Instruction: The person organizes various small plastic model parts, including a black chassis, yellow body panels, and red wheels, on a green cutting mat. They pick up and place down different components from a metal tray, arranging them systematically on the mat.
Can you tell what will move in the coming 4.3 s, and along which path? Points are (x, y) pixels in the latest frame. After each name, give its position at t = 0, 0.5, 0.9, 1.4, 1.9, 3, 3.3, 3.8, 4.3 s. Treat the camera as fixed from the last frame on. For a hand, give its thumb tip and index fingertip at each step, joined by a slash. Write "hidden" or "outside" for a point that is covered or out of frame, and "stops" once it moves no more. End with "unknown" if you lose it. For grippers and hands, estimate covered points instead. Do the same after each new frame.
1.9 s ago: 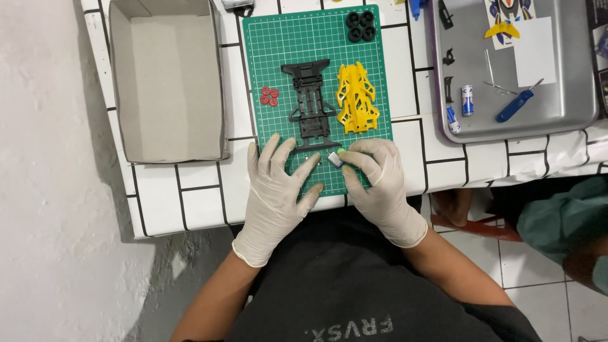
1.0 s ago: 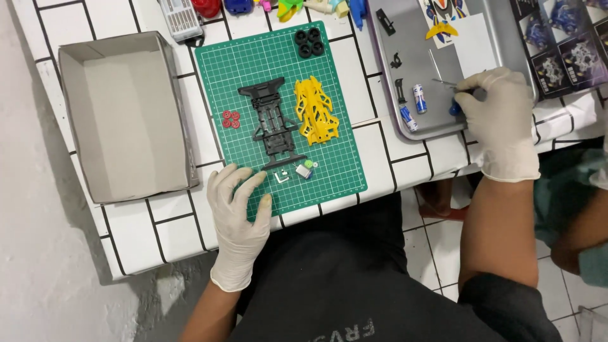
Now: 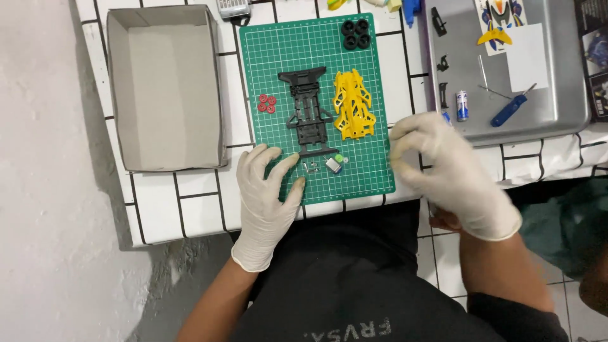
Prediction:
left hand: (299, 174)/(293, 157) (305, 178)/(301, 167) (306, 179)/(302, 168) (302, 178)/(299, 169) (299, 177)/(301, 170) (423, 138)/(432, 126) (422, 137)/(430, 128) (355, 112)/(359, 102) (266, 139)/(267, 133)
right hand: (393, 162)/(398, 164) (321, 168)/(322, 172) (322, 172)/(324, 171) (387, 142)/(387, 148) (484, 107)/(477, 103) (490, 123)/(485, 141) (477, 120)/(477, 138) (467, 126)/(480, 137) (480, 130)/(469, 131)

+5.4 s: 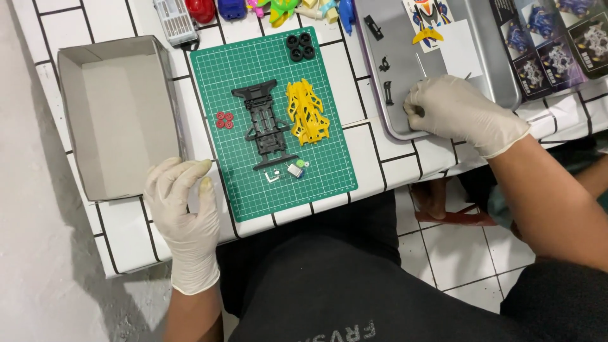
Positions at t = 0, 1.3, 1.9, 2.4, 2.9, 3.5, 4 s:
left hand: (202, 174)/(206, 164) (191, 184)/(196, 177) (193, 181)/(197, 175) (190, 182)/(196, 176) (192, 185)/(194, 178) (251, 183)/(231, 157) (253, 182)/(235, 156)
right hand: (418, 119)/(423, 122) (407, 115)/(406, 120) (412, 115)/(407, 116) (412, 115)/(411, 120) (390, 101)/(387, 101) (245, 155)/(250, 151) (247, 153)/(245, 152)

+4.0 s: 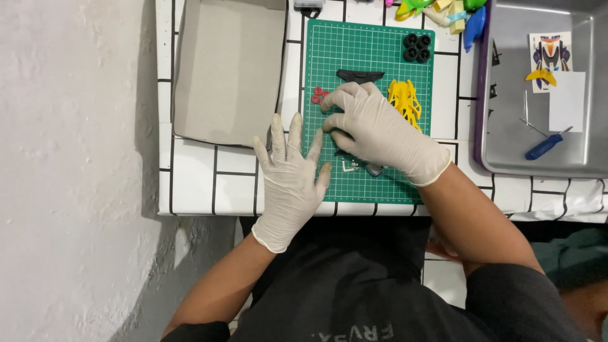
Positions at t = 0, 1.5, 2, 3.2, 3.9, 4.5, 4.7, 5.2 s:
left hand: (328, 164)/(320, 133) (314, 158)/(321, 141) (313, 158)/(319, 140) (318, 159)/(314, 138) (322, 164)/(316, 133) (321, 160)/(318, 138) (319, 153)/(325, 144) (363, 107)/(366, 102)
right hand: (335, 134)/(333, 132) (500, 96)/(498, 85) (496, 95)/(497, 92) (347, 139)/(352, 139) (324, 130)/(327, 131) (418, 108)/(410, 109) (518, 64)/(505, 53) (505, 51)/(494, 60)

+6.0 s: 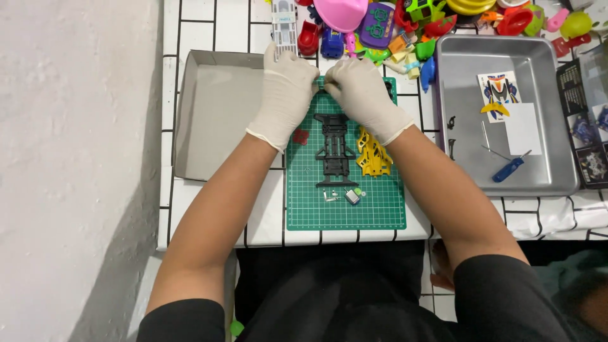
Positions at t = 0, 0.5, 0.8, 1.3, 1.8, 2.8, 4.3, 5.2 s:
small curved black plastic clip: (451, 123) (451, 123) (451, 123) (450, 121) (448, 122) hidden (332, 97) (332, 97)
thin black plastic bracket: (451, 149) (451, 149) (451, 149) (451, 149) (451, 149) hidden (457, 152) (363, 115)
left hand: (315, 86)/(309, 84) (295, 79)/(301, 87) (318, 73)/(318, 80) (402, 110)/(402, 111) (367, 119)/(369, 111) (315, 112)/(321, 84) (440, 122)/(441, 128) (357, 105)/(366, 96)
right hand: (326, 86)/(332, 88) (320, 85)/(323, 85) (381, 70)/(372, 67) (452, 130)/(445, 119) (449, 128)/(446, 126) (357, 89)/(349, 95) (455, 158)/(457, 164) (372, 124)/(369, 116)

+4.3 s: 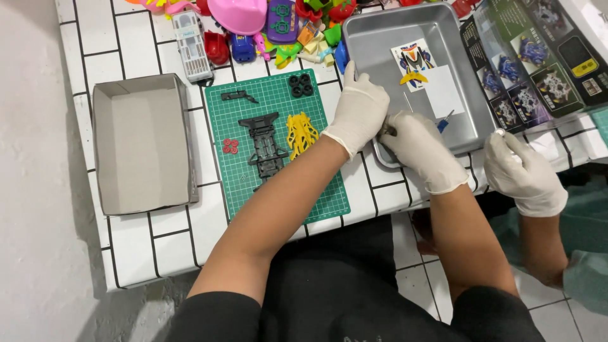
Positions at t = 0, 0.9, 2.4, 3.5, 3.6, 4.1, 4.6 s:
thin black plastic bracket: (387, 128) (278, 113) (259, 109) stops
small yellow spoiler wing: (413, 78) (413, 78) (410, 77) (323, 134) (327, 130) (322, 131) (322, 131)
left hand: (367, 102)/(371, 107) (268, 105)/(272, 95) (381, 95)/(378, 102) (255, 204)/(252, 188) (242, 208)/(241, 195) (233, 212)/(231, 197) (234, 213)/(231, 199)
right hand: (385, 134)/(389, 140) (288, 121)/(281, 114) (429, 67)/(417, 60) (332, 136)/(330, 133) (336, 138)/(334, 131) (339, 138)/(335, 130) (336, 154)/(331, 144)

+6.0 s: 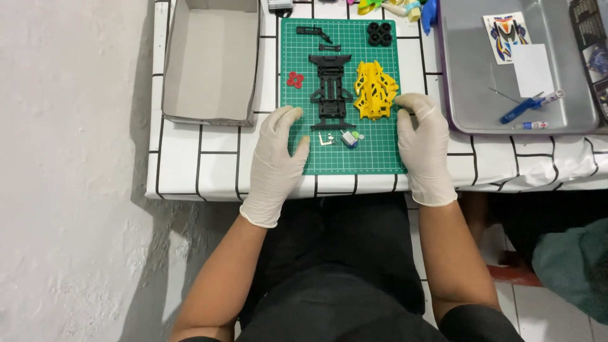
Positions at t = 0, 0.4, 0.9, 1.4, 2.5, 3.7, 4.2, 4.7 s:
thin black plastic bracket: (330, 48) (330, 48) (330, 48) (330, 48) (330, 44) (326, 24) stops
left hand: (304, 139)/(300, 112) (309, 138)/(304, 110) (307, 135)/(303, 110) (312, 80)/(314, 59) (314, 51)/(326, 43) outside/(299, 10) outside/(305, 5) (306, 11)/(299, 49)
right hand: (403, 112)/(395, 102) (400, 111)/(396, 100) (402, 112)/(396, 98) (399, 80)/(395, 60) (358, 52)/(337, 46) (405, 3)/(399, 14) (389, 8)/(382, 37) (388, 23)/(398, 56)

